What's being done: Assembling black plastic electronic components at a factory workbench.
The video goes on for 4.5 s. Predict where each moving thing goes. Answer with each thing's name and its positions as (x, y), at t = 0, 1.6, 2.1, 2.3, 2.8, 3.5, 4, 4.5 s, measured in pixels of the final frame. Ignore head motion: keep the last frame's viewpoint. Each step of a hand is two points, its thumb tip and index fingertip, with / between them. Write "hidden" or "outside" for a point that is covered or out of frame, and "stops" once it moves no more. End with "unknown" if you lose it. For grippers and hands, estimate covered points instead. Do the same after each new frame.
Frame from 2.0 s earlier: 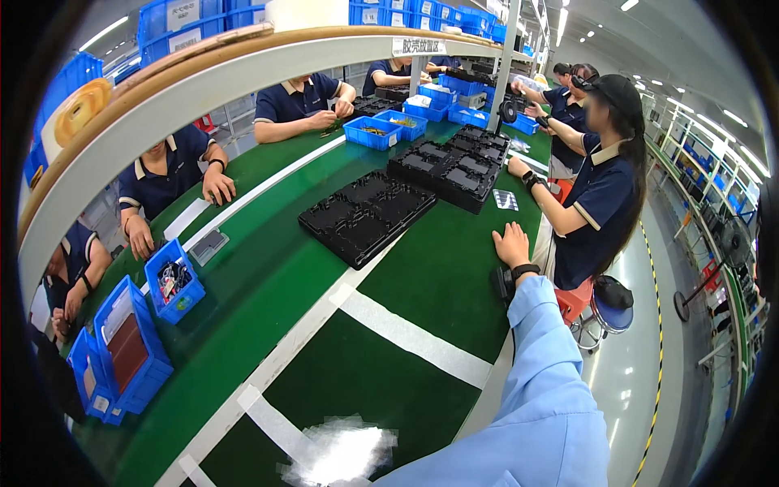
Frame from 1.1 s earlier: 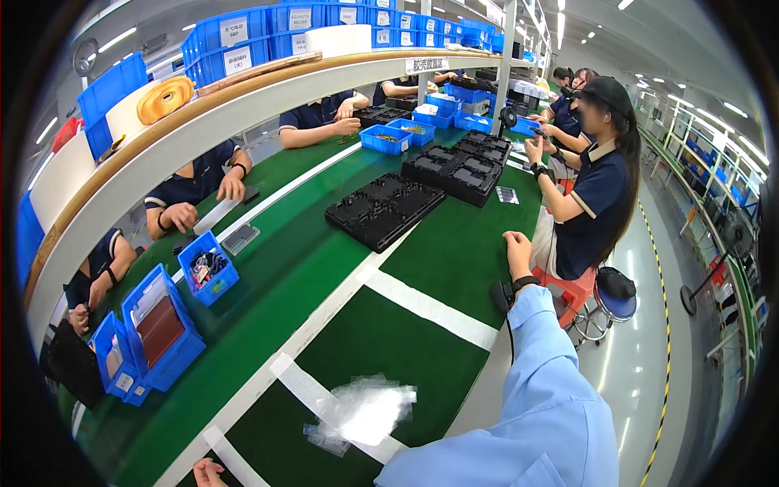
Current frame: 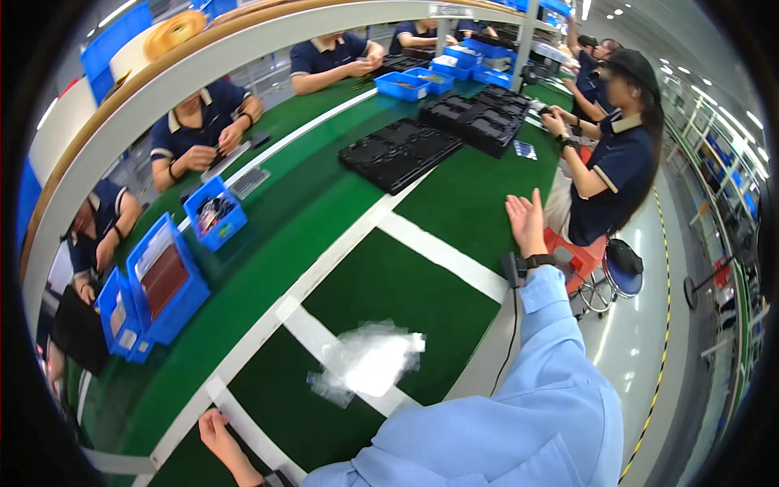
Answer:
stack of black sticker sheets: hidden (506, 194) (357, 310) (276, 426) (267, 416) (312, 394) stops
left hand: (213, 412)/(218, 414) (215, 413)/(219, 416) (242, 396)/(242, 372) (267, 407)/(250, 343) (269, 424)/(229, 398) (279, 412)/(265, 394) (256, 423)/(248, 413) (266, 423)/(239, 406)
right hand: (536, 191)/(520, 197) (514, 193)/(508, 191) (374, 305)/(361, 288) (300, 394)/(285, 386) (287, 389)/(275, 378) (331, 370)/(319, 351) (515, 143)/(508, 144) (507, 137)/(511, 146)

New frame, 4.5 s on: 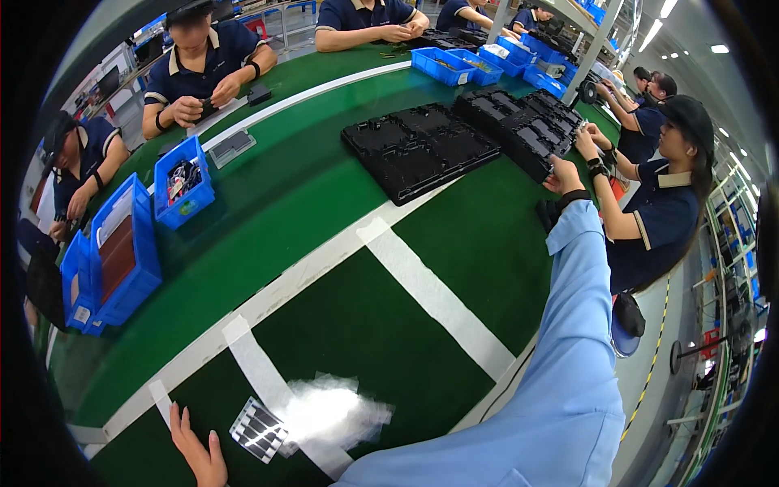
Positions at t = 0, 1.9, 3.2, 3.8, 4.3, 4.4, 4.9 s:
stack of black sticker sheets: (259, 430) (259, 430) (259, 430) (271, 407) (247, 438) (235, 451) (235, 451)
single sheet of black stickers: hidden hidden hidden hidden hidden (229, 456) (223, 482)
black plastic tray: (511, 128) (469, 142) (156, 374) stops
left hand: (209, 436)/(183, 413) (210, 442)/(180, 411) (122, 394)/(127, 400) (123, 422)/(133, 423) (213, 460)/(210, 446) (222, 473)/(209, 448) (224, 474)/(216, 460)
right hand: (548, 154)/(550, 164) (571, 170)/(570, 156) (184, 318)/(234, 315) (282, 405)/(296, 359) (266, 439)/(256, 412) (247, 468)/(224, 442) (220, 472)/(206, 465)

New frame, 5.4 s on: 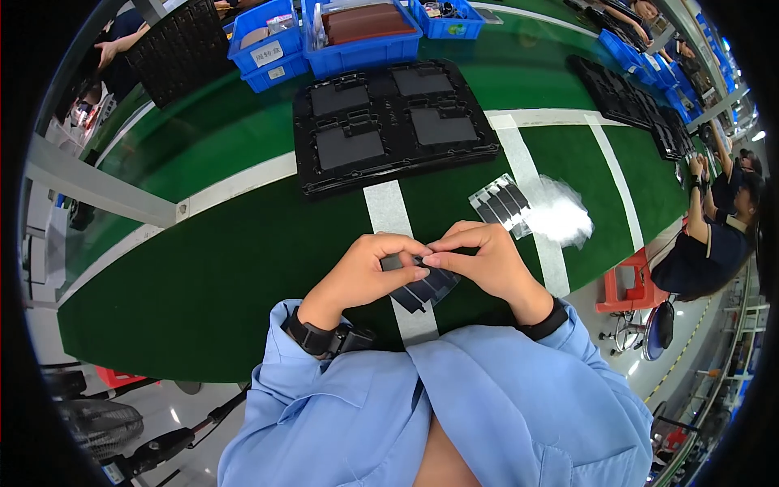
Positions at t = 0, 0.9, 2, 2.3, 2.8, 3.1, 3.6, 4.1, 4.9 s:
single sheet of black stickers: (422, 282) (409, 244) (420, 273) (418, 277) (400, 268) (402, 265) (400, 267) (392, 272) (392, 272)
black plastic tray: hidden hidden (610, 119) (610, 119) (610, 119) (610, 119) (610, 119) (601, 117) (533, 67)
clear backing film: hidden (461, 250) (436, 258) (436, 255) (552, 209) (562, 213) hidden hidden hidden
left hand: (423, 276)/(430, 261) (400, 235)/(395, 224) (417, 259)/(425, 242) (419, 262)/(428, 243) (395, 251)/(405, 238) (395, 259)/(405, 240) (393, 259)/(391, 209) (385, 249)/(381, 218) (387, 226)/(384, 212)
right hand: (434, 260)/(431, 249) (479, 235)/(481, 227) (432, 240)/(432, 236) (442, 240)/(436, 240) (563, 198)/(567, 207) (586, 190)/(595, 195) (624, 155)/(621, 158) (638, 121)/(625, 123) (571, 92)/(550, 90)

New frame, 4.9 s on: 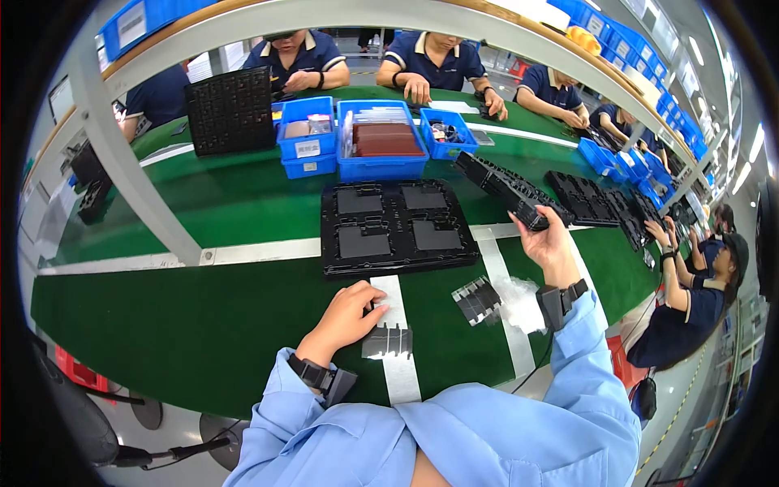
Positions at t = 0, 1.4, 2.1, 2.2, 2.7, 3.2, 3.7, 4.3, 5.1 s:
black plastic tray: (509, 189) (396, 215) stops
black L-shaped battery: hidden (363, 235) (363, 235) (363, 235) (364, 230) (427, 251) (404, 300) (402, 302) (404, 313)
left hand: (385, 309)/(383, 299) (340, 253)/(321, 227) (389, 349)/(383, 333) (388, 349)/(380, 335) (388, 346)/(376, 340) (389, 344)/(369, 341) (400, 305)/(393, 267) (366, 279)/(391, 277) (361, 270)/(392, 255)
right hand: (540, 205)/(524, 205) (467, 229)/(483, 211) (445, 259)/(442, 256) (414, 238)/(413, 230) (385, 245)/(396, 225) (456, 245)/(449, 244) (428, 290)/(425, 300) (425, 292)/(422, 302) (430, 286)/(422, 298)

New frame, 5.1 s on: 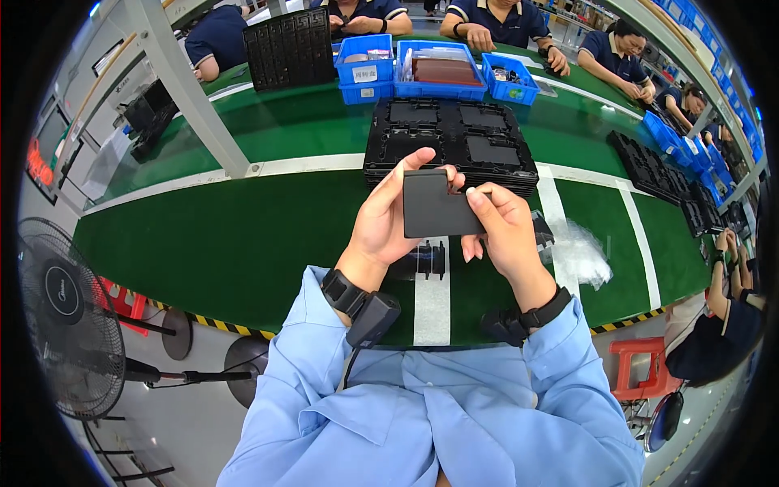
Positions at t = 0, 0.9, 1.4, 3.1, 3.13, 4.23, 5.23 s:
black L-shaped battery: (438, 208) (447, 207) (461, 209) (460, 271) (460, 271) (459, 270) (461, 263)
left hand: (398, 163)/(433, 151) (424, 192)/(423, 158) (445, 210)/(430, 159) unknown
right hand: (473, 192)/(464, 208) (480, 213)/(475, 222) (541, 225)/(443, 202) (482, 312)/(464, 266) (482, 312)/(464, 266) (486, 312)/(463, 264) (482, 307)/(461, 254)

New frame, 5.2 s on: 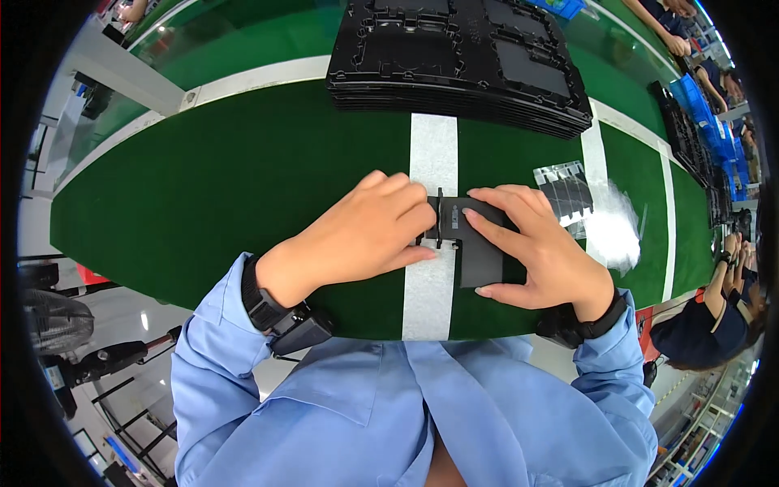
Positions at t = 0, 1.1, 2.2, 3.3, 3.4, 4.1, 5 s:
black L-shaped battery: (478, 237) (575, 136) (487, 160) (500, 242) (497, 235) (493, 203) (505, 225)
left hand: (424, 250)/(420, 226) (442, 269)/(447, 230) (439, 115)/(428, 124) (486, 256)/(470, 25) (485, 244)/(482, 35) (491, 185)/(500, 117) (396, 380)/(513, 112)
right hand: (495, 287)/(477, 216) (645, 149)/(545, 98) (534, 173)/(525, 165) (490, 215)/(428, 248) (486, 224)/(418, 265) (530, 186)/(525, 164) (533, 181)/(504, 183)

